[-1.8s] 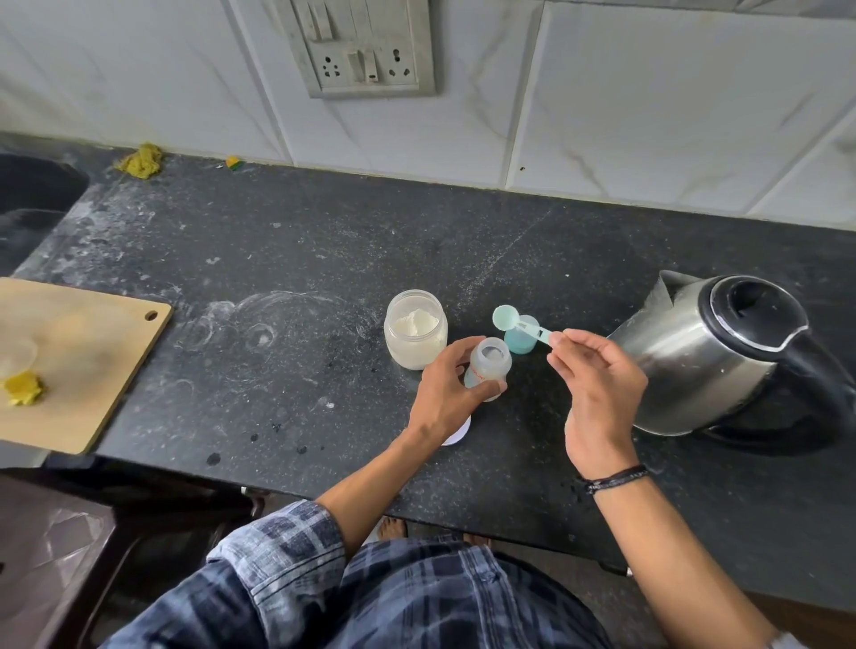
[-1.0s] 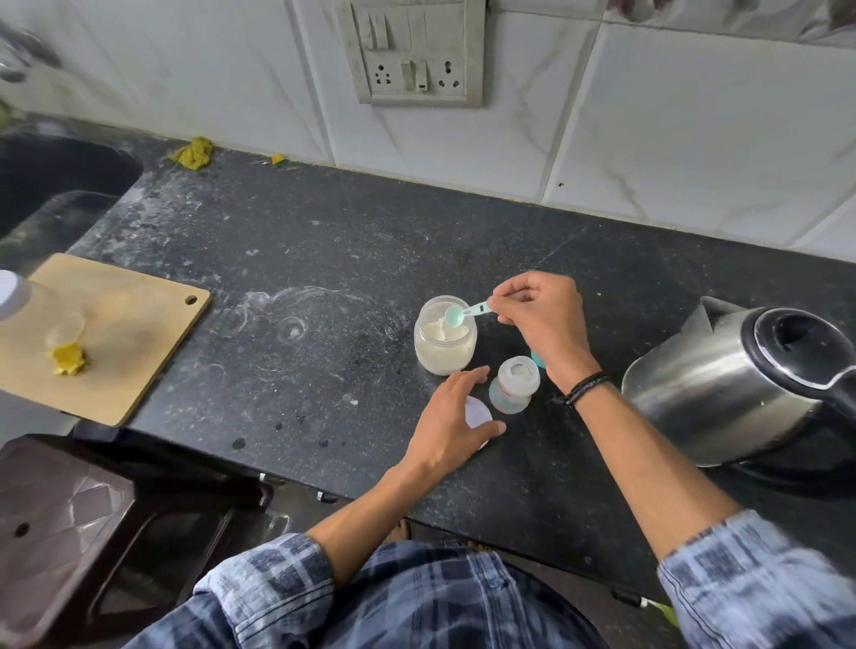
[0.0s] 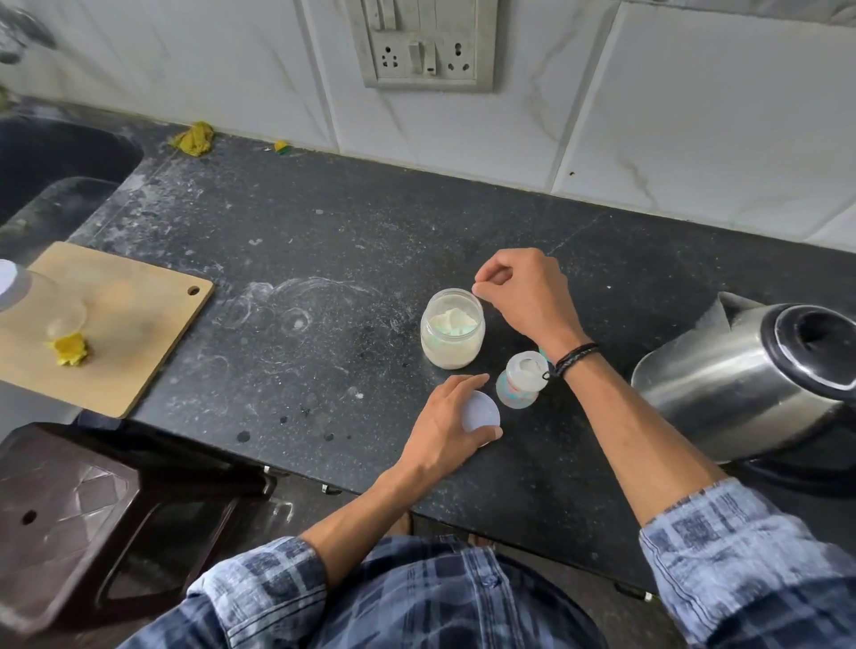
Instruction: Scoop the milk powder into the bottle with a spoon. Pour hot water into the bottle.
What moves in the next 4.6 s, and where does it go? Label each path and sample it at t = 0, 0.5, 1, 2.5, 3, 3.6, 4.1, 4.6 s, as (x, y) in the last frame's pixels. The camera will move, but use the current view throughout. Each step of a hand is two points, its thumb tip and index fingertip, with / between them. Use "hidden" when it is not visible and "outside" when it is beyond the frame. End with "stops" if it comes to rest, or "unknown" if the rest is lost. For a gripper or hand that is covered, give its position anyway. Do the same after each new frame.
clear baby bottle: (522, 380) (522, 380) (532, 380) (540, 385) (612, 374) (651, 343) (633, 340) (624, 339)
left hand: (498, 427)/(483, 374) (526, 411)/(507, 354) (549, 401)/(536, 360) (552, 412)/(541, 367) (623, 398)/(605, 358) (673, 370)/(655, 321) (650, 365)/(636, 320) (639, 365)/(630, 319)
right hand: (480, 282)/(481, 282) (583, 331)/(585, 328) (612, 415)/(611, 415) (632, 412)/(629, 412) outside outside outside outside

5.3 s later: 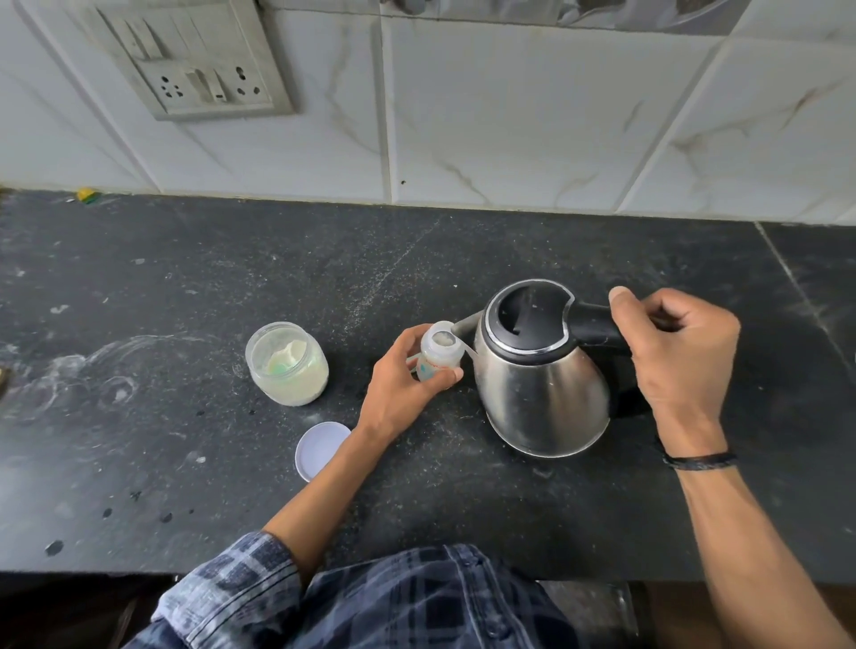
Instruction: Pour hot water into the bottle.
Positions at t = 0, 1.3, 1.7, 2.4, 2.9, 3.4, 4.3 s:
clear baby bottle: (439, 352) (444, 362) (444, 364) (446, 368) (448, 372) stops
steel electric kettle: (542, 368) (561, 379) (561, 377) (564, 373) (568, 374) stops
left hand: (459, 372)/(441, 329) (462, 385)/(448, 342) (465, 388)/(450, 343) (464, 391)/(450, 346) (465, 396)/(454, 350) (466, 401)/(456, 353) (467, 404)/(458, 356)
right hand: (616, 283)/(624, 334) (619, 285)/(631, 332) (610, 278)/(625, 321) (601, 268)/(617, 308) (598, 267)/(615, 305) (593, 269)/(615, 307) (589, 270)/(612, 307)

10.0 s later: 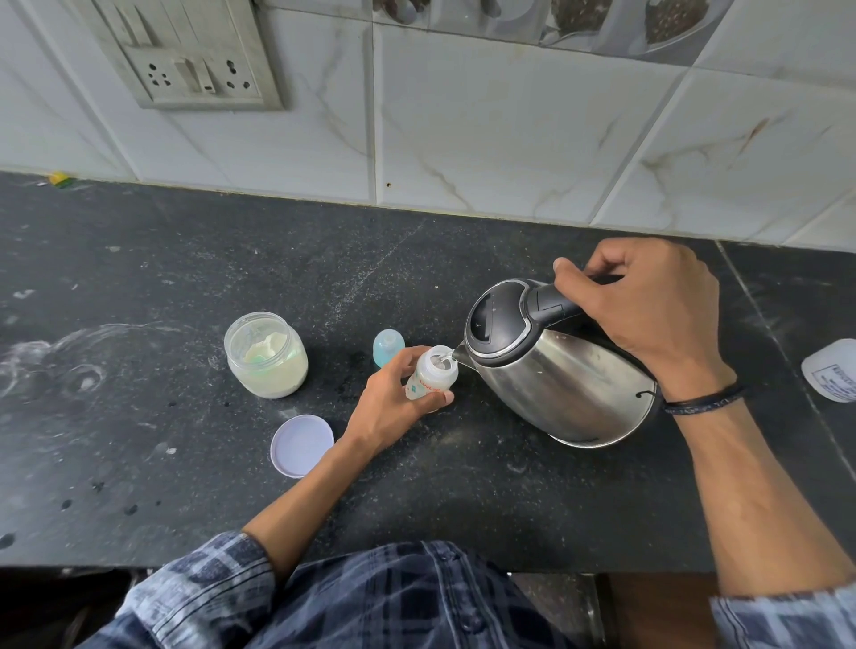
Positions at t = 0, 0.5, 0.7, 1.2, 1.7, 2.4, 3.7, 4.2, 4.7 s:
clear baby bottle: (432, 373) (430, 374) (430, 374) (430, 374) (430, 373) (428, 374) (428, 373) (419, 359) (427, 364)
steel electric kettle: (552, 364) (551, 363) (551, 364) (551, 364) (550, 363) (547, 362) (543, 344) (550, 348) (542, 350)
left hand: (450, 395)/(435, 354) (450, 396)/(435, 354) (450, 396)/(434, 354) (449, 397)/(435, 355) (448, 395)/(433, 355) (449, 395)/(431, 353) (444, 391)/(426, 352) (441, 381)/(422, 338) (447, 384)/(429, 344)
right hand: (559, 257)/(586, 290) (555, 257)/(583, 290) (556, 256)/(584, 289) (555, 258)/(583, 290) (554, 256)/(583, 289) (573, 260)/(594, 300) (621, 267)/(630, 315) (587, 244)/(600, 283) (560, 247)/(583, 281)

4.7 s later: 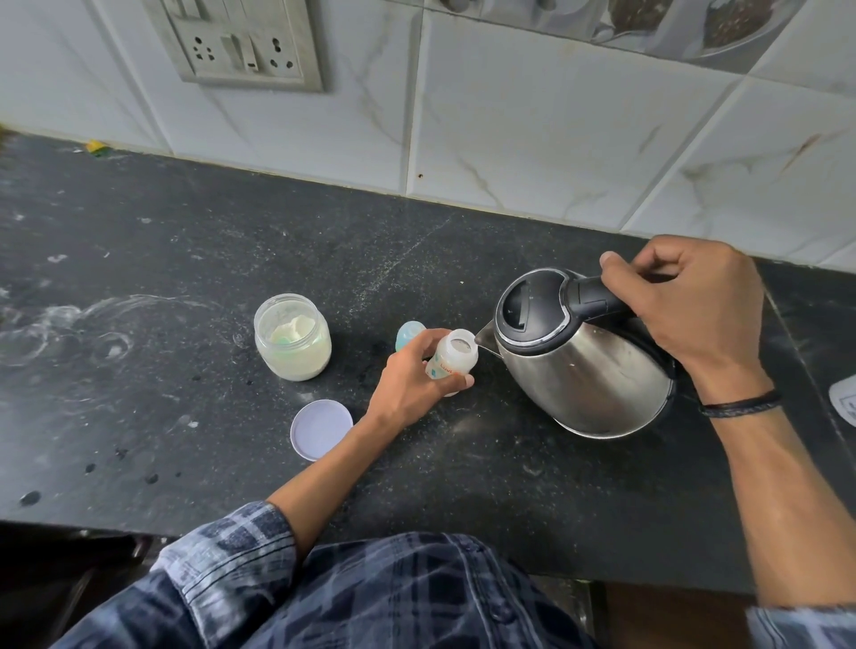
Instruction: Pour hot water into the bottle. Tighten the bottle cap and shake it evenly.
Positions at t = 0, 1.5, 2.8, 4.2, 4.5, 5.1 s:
clear baby bottle: (452, 359) (454, 361) (452, 375) stops
left hand: (470, 380)/(455, 339) (475, 382)/(455, 339) (462, 399)/(454, 355) (455, 402)/(448, 359) (455, 403)/(447, 359) (429, 399)/(441, 351)
right hand: (607, 250)/(626, 287) (640, 257)/(649, 299) (675, 328)/(675, 375) (656, 392)/(693, 360) (665, 393)/(698, 362) (508, 416)/(516, 392)

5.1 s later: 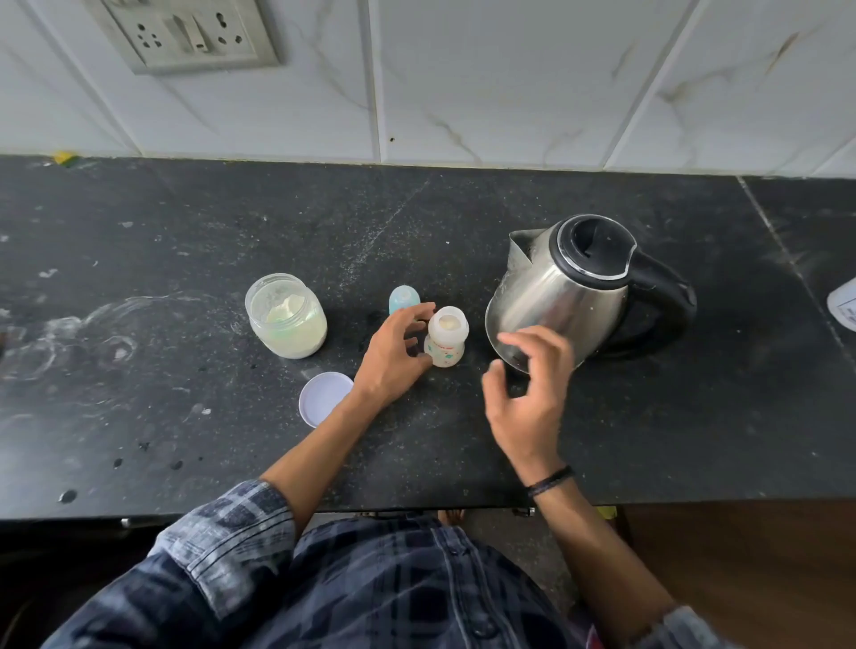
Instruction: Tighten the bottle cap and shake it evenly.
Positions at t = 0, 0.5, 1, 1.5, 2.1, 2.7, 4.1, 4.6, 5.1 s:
clear baby bottle: (445, 337) (446, 336) (443, 334) (440, 335) (441, 342) (441, 344) (428, 336) (429, 326) (427, 318)
teal bottle cap with clear cover: (404, 300) (406, 306) (407, 309) (426, 285) (445, 307) (445, 313) (446, 309) (453, 294) (455, 287)
left hand: (427, 359)/(433, 311) (414, 322)/(412, 281) (410, 320)/(415, 288) (428, 290)/(427, 248) (448, 315)/(452, 275) (450, 326)/(447, 280) (451, 351)/(434, 310) (457, 338)/(440, 297) (456, 331)/(436, 286)
right hand: (502, 361)/(507, 337) (426, 356)/(460, 317) (422, 347)/(448, 314) (422, 348)/(444, 317) (422, 348)/(440, 318) (418, 352)/(442, 317) (438, 337)/(438, 285) (426, 327)/(442, 265) (420, 319)/(450, 257)

